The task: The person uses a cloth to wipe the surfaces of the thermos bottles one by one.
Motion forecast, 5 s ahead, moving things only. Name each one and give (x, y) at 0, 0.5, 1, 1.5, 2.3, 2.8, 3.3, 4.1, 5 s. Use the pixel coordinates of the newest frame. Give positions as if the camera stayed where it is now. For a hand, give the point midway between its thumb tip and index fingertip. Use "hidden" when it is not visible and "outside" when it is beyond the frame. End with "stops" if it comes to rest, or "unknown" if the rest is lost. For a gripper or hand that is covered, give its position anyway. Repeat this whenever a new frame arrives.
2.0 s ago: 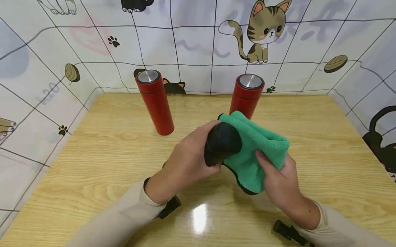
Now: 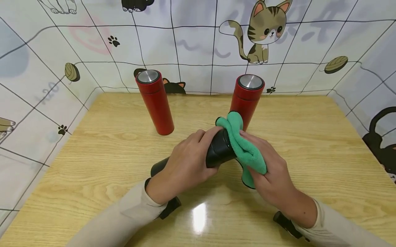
black thermos bottle: (199, 156) (199, 155) (203, 154) (195, 149) (198, 154) (196, 114) (194, 104) (190, 101) (190, 101)
green cleaning cloth: (244, 148) (244, 148) (250, 154) (238, 164) (233, 178) (234, 183) (233, 187) (237, 187) (244, 184)
left hand: (222, 147) (221, 147) (224, 147) (203, 134) (202, 140) (197, 98) (197, 86) (197, 88) (252, 90)
right hand: (245, 148) (244, 146) (250, 144) (243, 146) (231, 157) (232, 164) (230, 167) (232, 166) (240, 164)

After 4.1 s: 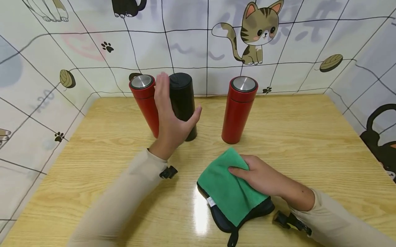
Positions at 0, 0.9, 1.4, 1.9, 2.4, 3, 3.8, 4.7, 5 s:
red thermos bottle with silver top: (238, 111) (235, 114) (208, 132) (211, 159) stops
green cleaning cloth: (233, 189) (240, 186) (246, 174) (243, 146) (241, 153) (239, 161) stops
left hand: (189, 92) (245, 92) (215, 108) (220, 139) (221, 143) (217, 144) stops
right hand: (228, 169) (236, 166) (244, 155) (240, 134) (234, 148) (231, 149) (233, 149) stops

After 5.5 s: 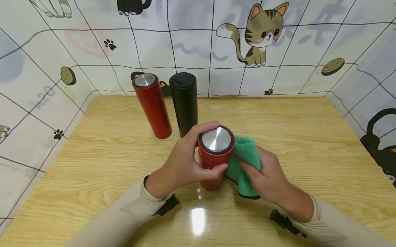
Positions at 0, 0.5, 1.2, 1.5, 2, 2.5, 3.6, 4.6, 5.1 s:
green cleaning cloth: (244, 164) (245, 165) (249, 155) (246, 164) (247, 160) (247, 159) (249, 154) (252, 152) (246, 161)
right hand: (238, 149) (238, 150) (246, 147) (239, 148) (243, 146) (243, 146) (246, 145) (250, 144) (241, 147)

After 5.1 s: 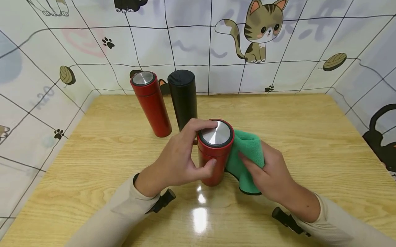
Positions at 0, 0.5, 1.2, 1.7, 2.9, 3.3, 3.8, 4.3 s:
left hand: (217, 142) (222, 143) (225, 143) (226, 147) (220, 141) (224, 142) (222, 141) (221, 140)

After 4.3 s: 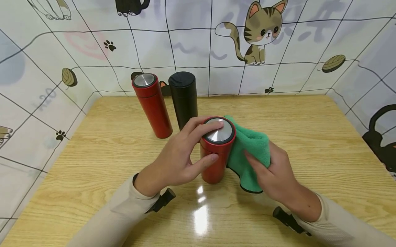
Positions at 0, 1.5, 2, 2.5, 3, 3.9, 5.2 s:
red thermos bottle with silver top: (215, 152) (215, 156) (217, 158) (218, 158) (213, 160) (200, 159) (190, 158)
green cleaning cloth: (248, 153) (245, 160) (250, 154) (250, 155) (246, 160) (241, 147) (238, 149)
left hand: (222, 140) (226, 148) (220, 147) (224, 148) (223, 143) (223, 151) (219, 149)

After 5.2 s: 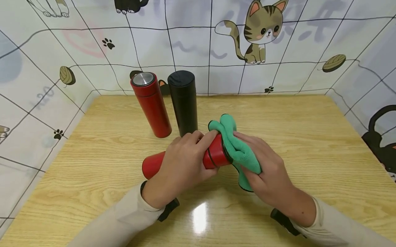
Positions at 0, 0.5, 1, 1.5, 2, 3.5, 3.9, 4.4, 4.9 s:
red thermos bottle with silver top: (189, 158) (188, 158) (188, 158) (189, 159) (188, 158) (204, 155) (194, 159) (195, 159) (197, 158)
green cleaning cloth: (238, 149) (238, 152) (238, 151) (239, 153) (239, 155) (242, 171) (235, 165) (232, 169) (234, 166)
left hand: (218, 149) (218, 150) (217, 149) (218, 151) (218, 149) (222, 146) (205, 150) (192, 153) (194, 153)

